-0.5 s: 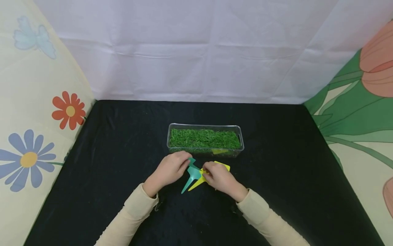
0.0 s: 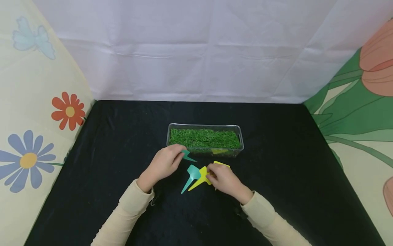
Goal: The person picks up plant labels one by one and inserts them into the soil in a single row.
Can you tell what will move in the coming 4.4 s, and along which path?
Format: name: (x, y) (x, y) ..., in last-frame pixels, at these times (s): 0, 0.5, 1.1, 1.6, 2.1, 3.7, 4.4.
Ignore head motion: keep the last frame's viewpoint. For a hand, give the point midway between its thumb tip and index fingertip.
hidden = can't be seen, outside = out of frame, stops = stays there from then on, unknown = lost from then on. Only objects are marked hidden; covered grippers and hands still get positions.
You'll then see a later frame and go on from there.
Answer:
dark teal plant label: (187, 156) (182, 149) (179, 141) (177, 138) (178, 133) (187, 131) (187, 132)
left hand: (194, 154) (189, 146) (187, 138) (186, 134) (186, 129) (196, 128) (197, 129)
right hand: (214, 176) (218, 177) (221, 179) (222, 180) (224, 180) unknown

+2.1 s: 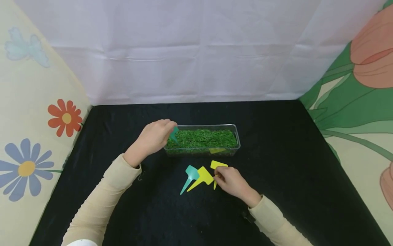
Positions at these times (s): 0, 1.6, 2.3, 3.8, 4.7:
dark teal plant label: (174, 134) (184, 131) (183, 133) (185, 133) (187, 132)
left hand: (182, 130) (192, 129) (193, 130) stops

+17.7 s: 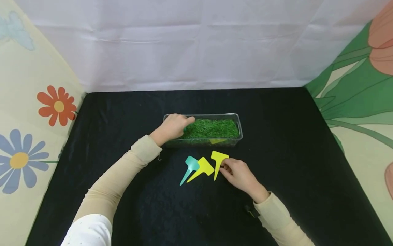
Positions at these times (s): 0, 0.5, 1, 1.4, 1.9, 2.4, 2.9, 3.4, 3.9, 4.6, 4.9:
left hand: (196, 123) (195, 123) (196, 125) (196, 124) (196, 121) (183, 119) (170, 133) (166, 148) (166, 157) stops
right hand: (228, 170) (228, 170) (228, 170) (227, 170) (228, 170) (228, 170) (229, 169) (229, 168) (227, 162) stops

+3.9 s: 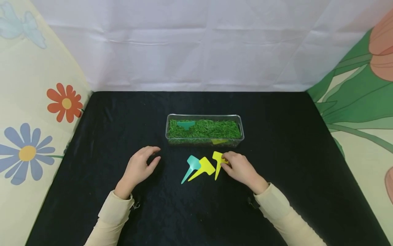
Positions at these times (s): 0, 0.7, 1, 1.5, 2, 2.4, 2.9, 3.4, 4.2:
yellow plant label: (219, 161) (219, 161) (219, 161) (219, 162) (218, 162) (224, 164) (222, 156) (216, 152) (213, 150)
left hand: (168, 155) (169, 156) (170, 156) (170, 157) (172, 157) (173, 157) (191, 151) (215, 155) (219, 157)
right hand: (229, 162) (230, 162) (230, 162) (230, 162) (231, 163) (239, 165) (238, 158) (231, 154) (223, 150)

